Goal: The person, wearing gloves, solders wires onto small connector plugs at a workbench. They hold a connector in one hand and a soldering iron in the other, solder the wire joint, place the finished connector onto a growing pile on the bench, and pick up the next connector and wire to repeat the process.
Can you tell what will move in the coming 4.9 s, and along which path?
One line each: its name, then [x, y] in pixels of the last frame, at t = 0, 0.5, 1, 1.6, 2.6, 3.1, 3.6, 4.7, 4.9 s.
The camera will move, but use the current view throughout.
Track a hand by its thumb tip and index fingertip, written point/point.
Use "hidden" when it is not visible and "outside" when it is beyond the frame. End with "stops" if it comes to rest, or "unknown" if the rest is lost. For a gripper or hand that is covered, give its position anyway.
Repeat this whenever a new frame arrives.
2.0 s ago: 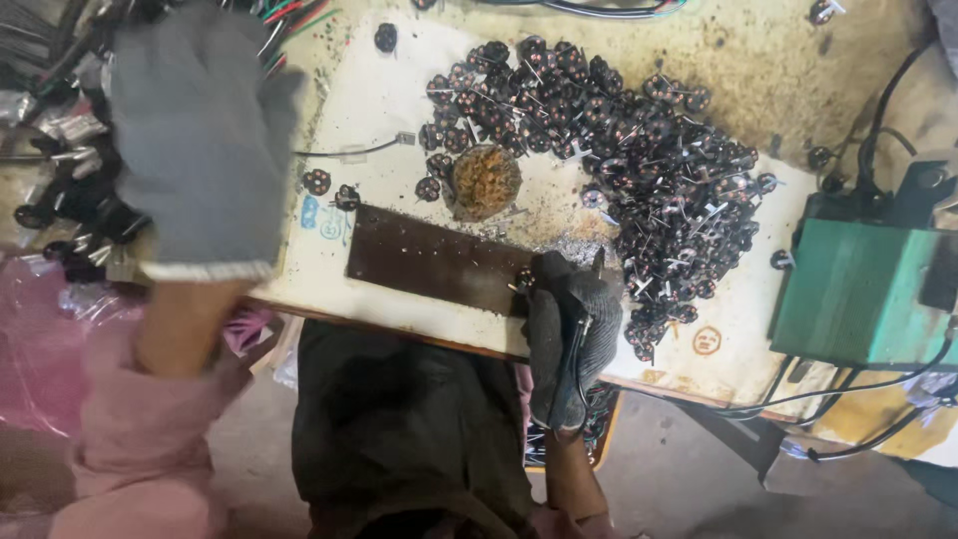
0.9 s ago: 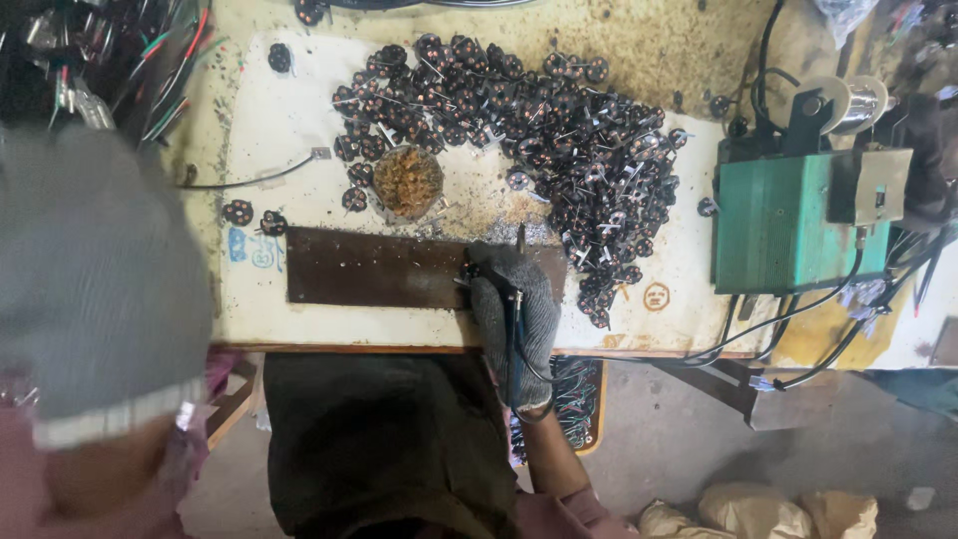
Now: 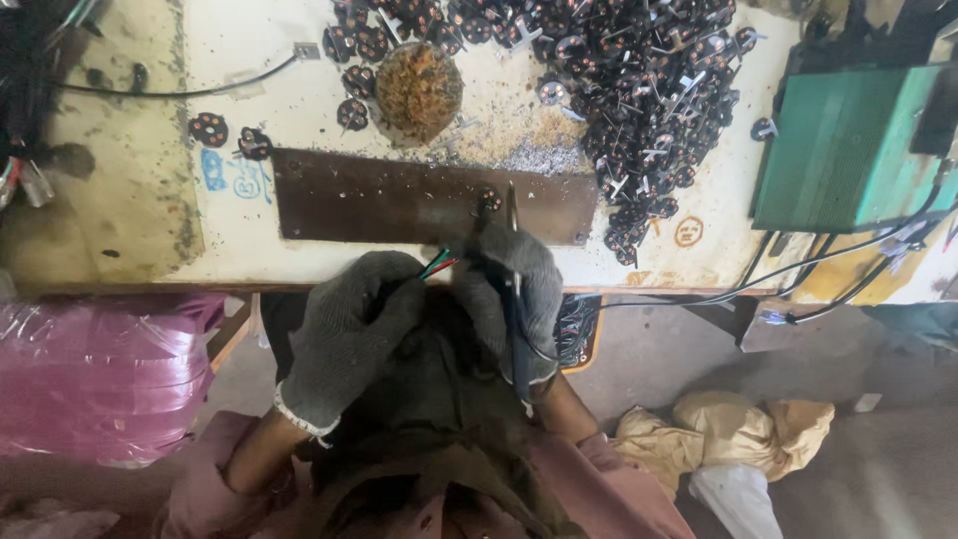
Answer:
soldering iron with blue handle: [516, 292] [529, 307] [518, 316] [528, 301] [532, 308] [549, 295] [544, 255] [550, 300] [536, 308]
black cable with red and green leads: [416, 279] [419, 292] [425, 290] [425, 292] [430, 299] [438, 291] [393, 161] [434, 232] [437, 237]
small round black connector: [488, 201] [488, 201] [488, 201] [488, 201] [488, 201] [488, 201] [496, 198] [463, 210] [463, 212]
left hand: [407, 299]/[408, 284] [418, 304]/[422, 278] [414, 293]/[413, 279] [418, 301]/[423, 291] [422, 310]/[423, 295] [448, 297]/[446, 285] [429, 139]/[411, 152] [448, 237]/[443, 214] [454, 234]/[449, 215]
right hand: [466, 265]/[479, 252] [465, 288]/[465, 259] [458, 291]/[468, 261] [448, 302]/[468, 260] [517, 286]/[510, 251] [469, 282]/[466, 263] [495, 214]/[517, 196] [514, 275]/[518, 249] [507, 295]/[510, 273]

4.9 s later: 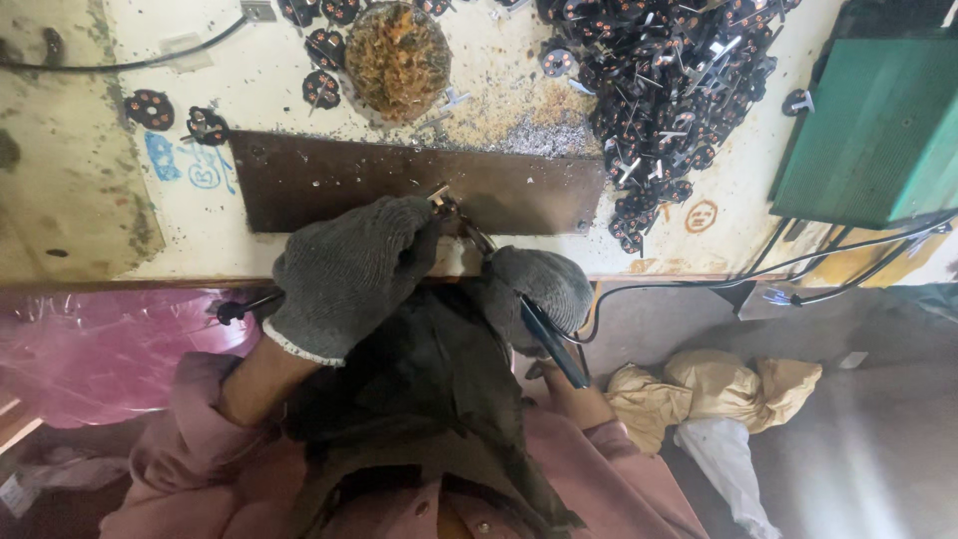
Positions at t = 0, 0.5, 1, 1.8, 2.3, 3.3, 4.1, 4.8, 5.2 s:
soldering iron with blue handle: [525, 304] [499, 307] [507, 307] [501, 302] [511, 293] [514, 296] [577, 299] [501, 242] [518, 285]
black cable with red and green leads: [415, 237] [414, 237] [414, 251] [414, 243] [417, 237] [417, 236] [422, 253] [434, 233] [415, 274]
small round black connector: [445, 205] [443, 204] [446, 209] [445, 207] [444, 200] [446, 200] [452, 224] [459, 211] [436, 243]
left hand: [434, 233]/[428, 212] [433, 236]/[424, 207] [439, 241]/[433, 220] [442, 238]/[435, 209] [437, 236]/[430, 210] [439, 232]/[431, 213] [447, 242]/[437, 241] [462, 236]/[447, 232] [420, 274]/[418, 253]
right hand: [495, 289]/[498, 266] [466, 289]/[480, 268] [473, 293]/[488, 272] [473, 282]/[479, 263] [481, 262]/[482, 252] [475, 273]/[484, 259] [559, 270]/[545, 259] [499, 197]/[501, 172] [453, 280]/[487, 235]

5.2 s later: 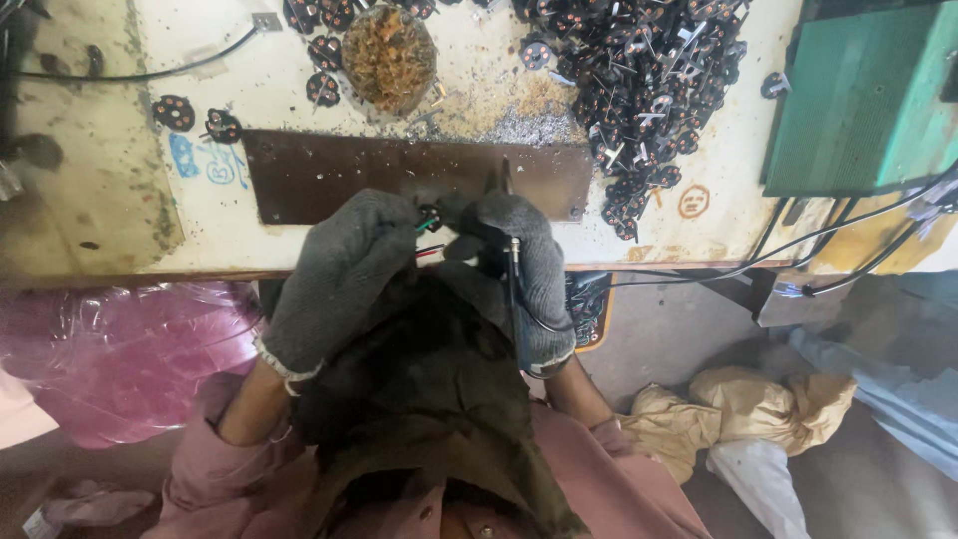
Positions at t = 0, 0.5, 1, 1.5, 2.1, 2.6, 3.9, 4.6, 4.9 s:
soldering iron with blue handle: [513, 262] [515, 269] [510, 273] [524, 267] [532, 250] [490, 255] [492, 245] [511, 274] [490, 283]
black cable with red and green leads: [410, 244] [402, 247] [406, 252] [411, 244] [302, 116] [409, 238] [398, 226] [399, 214] [398, 214]
small round black connector: [430, 217] [426, 212] [427, 218] [432, 208] outside [430, 197] [434, 200] [426, 190] [425, 187]
left hand: [415, 244]/[413, 224] [406, 265]/[407, 248] [409, 269]/[408, 256] [420, 253]/[415, 253] [367, 69]/[351, 68] [404, 248]/[402, 232] [413, 207]/[405, 208] [421, 212]/[405, 205] [419, 227]/[421, 196]
right hand: [451, 261]/[481, 215] [455, 261]/[463, 239] [451, 258]/[478, 229] [462, 263]/[469, 227] [495, 216]/[504, 200] [454, 229]/[452, 203] [437, 226]/[446, 189] [480, 254]/[483, 237] [466, 272]/[468, 251]

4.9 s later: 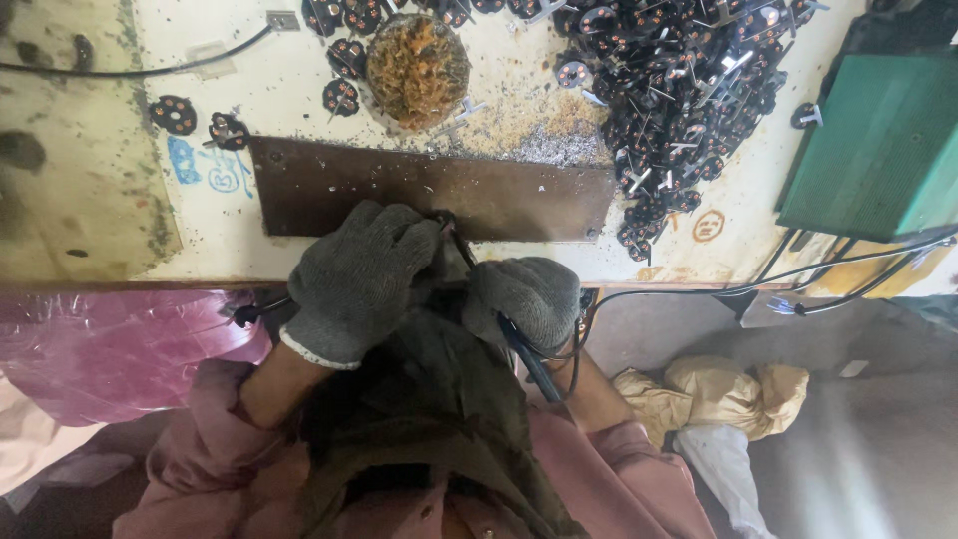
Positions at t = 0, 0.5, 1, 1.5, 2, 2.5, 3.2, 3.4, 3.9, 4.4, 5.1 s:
soldering iron with blue handle: [501, 314] [506, 317] [503, 312] [498, 314] [600, 304] [602, 220] [559, 314] [526, 265] [524, 253] [520, 260] [524, 272]
black cable with red and green leads: [415, 247] [412, 259] [416, 248] [418, 248] [411, 262] [366, 259] [408, 258] [449, 259] [413, 256] [392, 284] [438, 269]
small round black connector: [445, 220] [443, 230] [445, 219] [447, 222] [444, 237] [400, 230] [444, 230] [488, 229] [482, 220] [481, 226] [479, 237]
left hand: [435, 258]/[441, 231] [437, 273]/[425, 248] [438, 270]/[435, 231] [438, 263]/[434, 234] [436, 249]/[427, 242] [384, 227]/[375, 237] [424, 247]/[418, 244] [464, 268]/[458, 240] [403, 246]/[409, 186] unknown
right hand: [477, 299]/[482, 282] [482, 296]/[484, 279] [471, 298]/[479, 282] [474, 302]/[475, 278] [571, 309]/[592, 237] [558, 155]/[591, 130] [528, 230]/[537, 222] [535, 219]/[538, 175] [533, 205]/[524, 160] [516, 216]/[520, 171] [502, 236]/[517, 218]

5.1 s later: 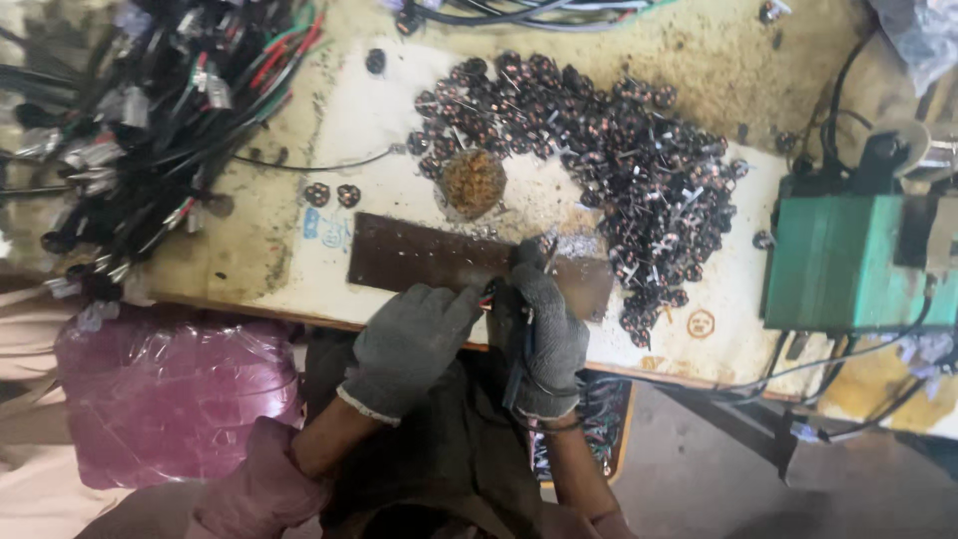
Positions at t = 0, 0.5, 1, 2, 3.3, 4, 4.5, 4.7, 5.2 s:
soldering iron with blue handle: [528, 322] [589, 344] [570, 312] [513, 321] [561, 316] [609, 398] [551, 332] [546, 322] [552, 360]
black cable with red and green leads: [461, 314] [442, 281] [440, 279] [460, 310] hidden hidden hidden hidden hidden
small round black connector: [495, 292] [471, 269] [465, 263] [489, 292] hidden hidden hidden hidden hidden
small round black connector: [539, 248] [539, 248] [539, 248] [539, 248] [539, 248] [539, 248] [538, 257] [529, 252] [535, 273]
black cable with red and green leads: hidden hidden hidden hidden hidden [449, 356] [439, 302] [436, 298] [438, 312]
left hand: [461, 317]/[468, 280] [448, 293]/[449, 261] [444, 288]/[444, 258] [465, 322]/[464, 288] [154, 152]/[137, 139] [454, 359]/[448, 349] [441, 300]/[434, 286] [443, 303]/[435, 279] [442, 321]/[434, 299]
right hand: [513, 294]/[524, 276] [568, 289]/[576, 283] [544, 288]/[551, 260] [503, 303]/[515, 282] [544, 291]/[545, 273] [579, 344]/[583, 340] [524, 298]/[531, 285] [513, 290]/[512, 286] [541, 316]/[538, 319]

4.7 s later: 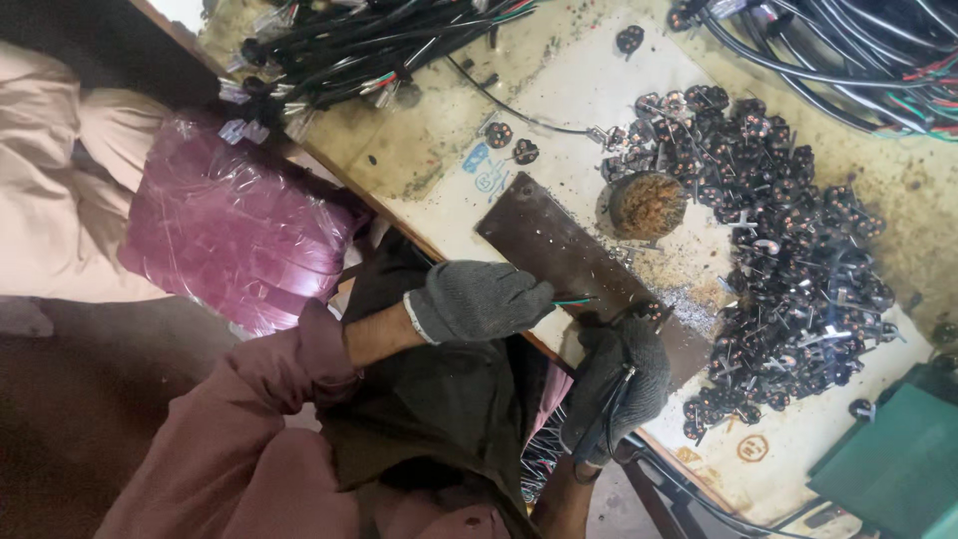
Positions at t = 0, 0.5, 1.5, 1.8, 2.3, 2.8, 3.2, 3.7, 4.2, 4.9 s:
soldering iron with blue handle: [624, 382] [628, 430] [597, 429] [583, 428] [584, 429] [572, 417] [582, 411] [606, 403] [617, 415] [615, 409]
small round black connector: [647, 310] [642, 333] [642, 333] [642, 333] [642, 333] [642, 333] [642, 333] hidden hidden hidden
black cable with red and green leads: [542, 304] [539, 320] [534, 351] [524, 361] [526, 368] [517, 360] [512, 356] hidden hidden hidden
left hand: [543, 311]/[553, 288] [538, 330]/[542, 305] [533, 354]/[538, 348] [519, 367]/[524, 357] [510, 370]/[514, 365] [489, 358]/[495, 347] [496, 354]/[501, 347] [536, 333]/[544, 318] [541, 326]/[547, 312] [536, 322]/[541, 307]
right hand: [609, 335]/[608, 329] [643, 385]/[631, 382] [546, 371]/[584, 364] [550, 384]/[591, 371] [545, 387]/[589, 382] [545, 396]/[571, 369] [538, 382]/[584, 362] [572, 371]/[610, 356] [584, 383]/[622, 369] [583, 382]/[626, 362]

